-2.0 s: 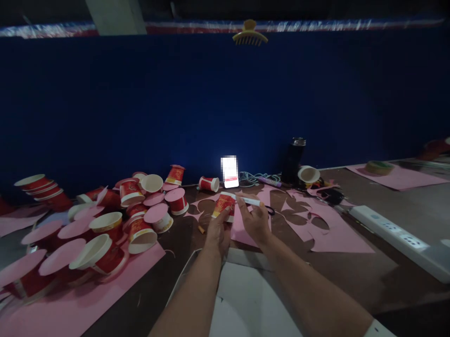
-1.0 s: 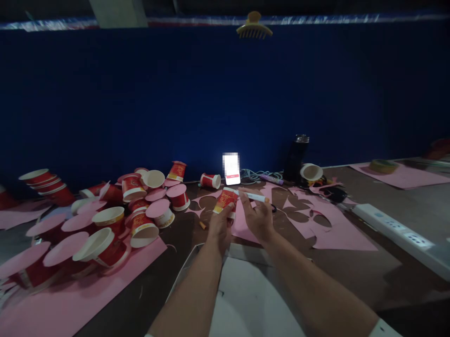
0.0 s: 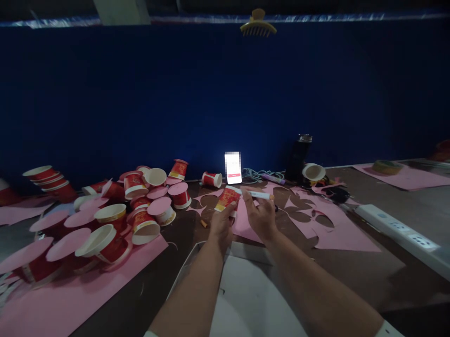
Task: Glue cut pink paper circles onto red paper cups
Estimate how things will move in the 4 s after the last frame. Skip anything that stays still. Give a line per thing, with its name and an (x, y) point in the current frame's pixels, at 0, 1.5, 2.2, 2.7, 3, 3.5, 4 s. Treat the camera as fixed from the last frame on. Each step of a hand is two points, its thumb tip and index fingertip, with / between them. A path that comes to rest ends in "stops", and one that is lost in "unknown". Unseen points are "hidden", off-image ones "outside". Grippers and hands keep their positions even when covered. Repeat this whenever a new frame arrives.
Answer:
red paper cup: (229, 199) (225, 198) (220, 194) stops
white glue pen with orange end: (258, 195) (256, 197) (246, 201) (241, 202) (240, 203) (251, 200) (246, 199)
left hand: (238, 202)/(232, 198) (228, 198)/(226, 198) (228, 208)/(223, 203) (232, 208)/(225, 203) unknown
right hand: (245, 192)/(240, 191) (247, 192)/(243, 184) (237, 201)/(232, 196) (233, 204)/(230, 203) (231, 205)/(228, 202) (238, 201)/(233, 196) (234, 203)/(231, 200)

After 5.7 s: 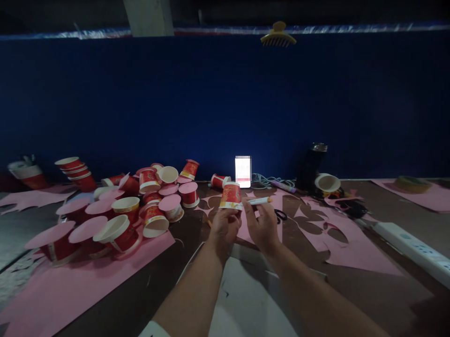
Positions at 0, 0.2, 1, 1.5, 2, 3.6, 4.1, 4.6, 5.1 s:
red paper cup: (231, 197) (231, 197) (231, 196) (231, 195) (232, 196) (231, 195) (231, 193) (231, 191) (247, 201)
white glue pen with orange end: (257, 201) (258, 200) (261, 201) (259, 201) (261, 199) (266, 207) (264, 201) (261, 201) (268, 196)
right hand: (245, 203)/(243, 202) (245, 203)/(242, 202) (247, 203)/(245, 203) (246, 202)/(243, 202) (247, 202)/(245, 202) (257, 200)/(250, 192) (255, 196)/(252, 189) (252, 195)/(250, 197) (265, 187)/(258, 190)

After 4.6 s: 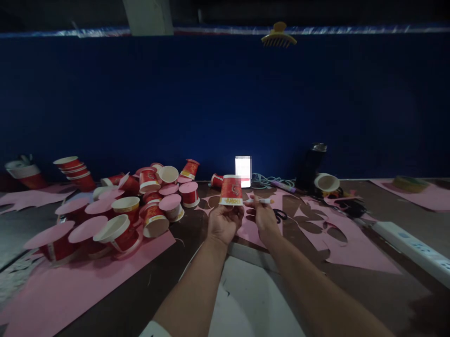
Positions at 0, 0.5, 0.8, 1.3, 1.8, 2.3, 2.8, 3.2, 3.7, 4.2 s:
red paper cup: (231, 191) (248, 200) (254, 201) (256, 201) (241, 194) (235, 188) (236, 189) (237, 190) (237, 189) (218, 185)
white glue pen with orange end: (262, 200) (268, 196) (275, 199) (273, 197) (278, 199) (269, 199) (265, 200) (264, 200) (271, 203) (261, 203)
left hand: (232, 207)/(228, 198) (245, 215)/(245, 204) (255, 217)/(255, 203) (263, 218)/(261, 204) (251, 206)/(247, 197) (246, 203)/(242, 198) (248, 203)/(243, 197) (248, 204)/(243, 197) (246, 203)/(241, 196) (228, 197)/(224, 195)
right hand: (252, 195)/(250, 196) (266, 187)/(258, 190) (265, 190)/(267, 190) (265, 189)/(273, 190) (270, 189)/(274, 183) (253, 200)/(247, 197) (250, 200)/(246, 197) (250, 200)/(247, 197) (260, 198)/(256, 188) (253, 199)/(249, 188)

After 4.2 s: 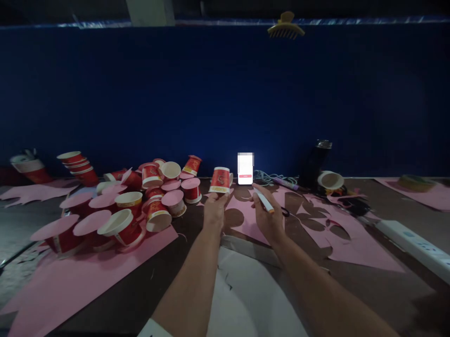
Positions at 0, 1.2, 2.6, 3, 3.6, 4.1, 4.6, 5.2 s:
red paper cup: (221, 181) hidden (263, 194) (262, 197) (278, 198) (286, 200) (260, 210) (253, 216)
white glue pen with orange end: (264, 199) (239, 221) (278, 197) (273, 202) (294, 205) (305, 205) (275, 208) (266, 211)
right hand: (255, 195)/(252, 184) (239, 220)/(231, 206) (262, 189)/(278, 181) (259, 195)/(274, 186) (279, 195)/(295, 189) (291, 193)/(303, 190) (258, 208)/(267, 194) (252, 215)/(256, 201)

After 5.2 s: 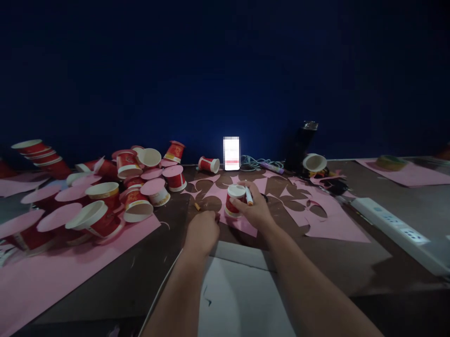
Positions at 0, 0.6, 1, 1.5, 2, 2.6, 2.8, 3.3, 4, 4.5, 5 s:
white glue pen with orange end: (248, 195) (246, 197) (245, 198) (244, 198) (244, 199) (245, 199) (245, 199) (245, 199) (264, 193) (254, 210) (247, 215)
left hand: (217, 219)/(218, 222) (217, 220)/(219, 223) (216, 220)/(219, 223) (216, 220)/(219, 223) (207, 205)/(214, 192) (239, 202)/(240, 190) (240, 203)/(242, 191) (240, 203)/(243, 190) (239, 202)/(237, 190) (240, 202)/(239, 191) (239, 202)/(238, 193)
right hand: (234, 199)/(238, 185) (231, 203)/(235, 190) (231, 206)/(233, 191) (230, 206)/(233, 191) (230, 207)/(233, 192) (233, 211)/(233, 191) (233, 211)/(233, 192) (234, 211)/(234, 192) (252, 191)/(248, 184) (248, 215)/(246, 215) (246, 223)/(237, 218)

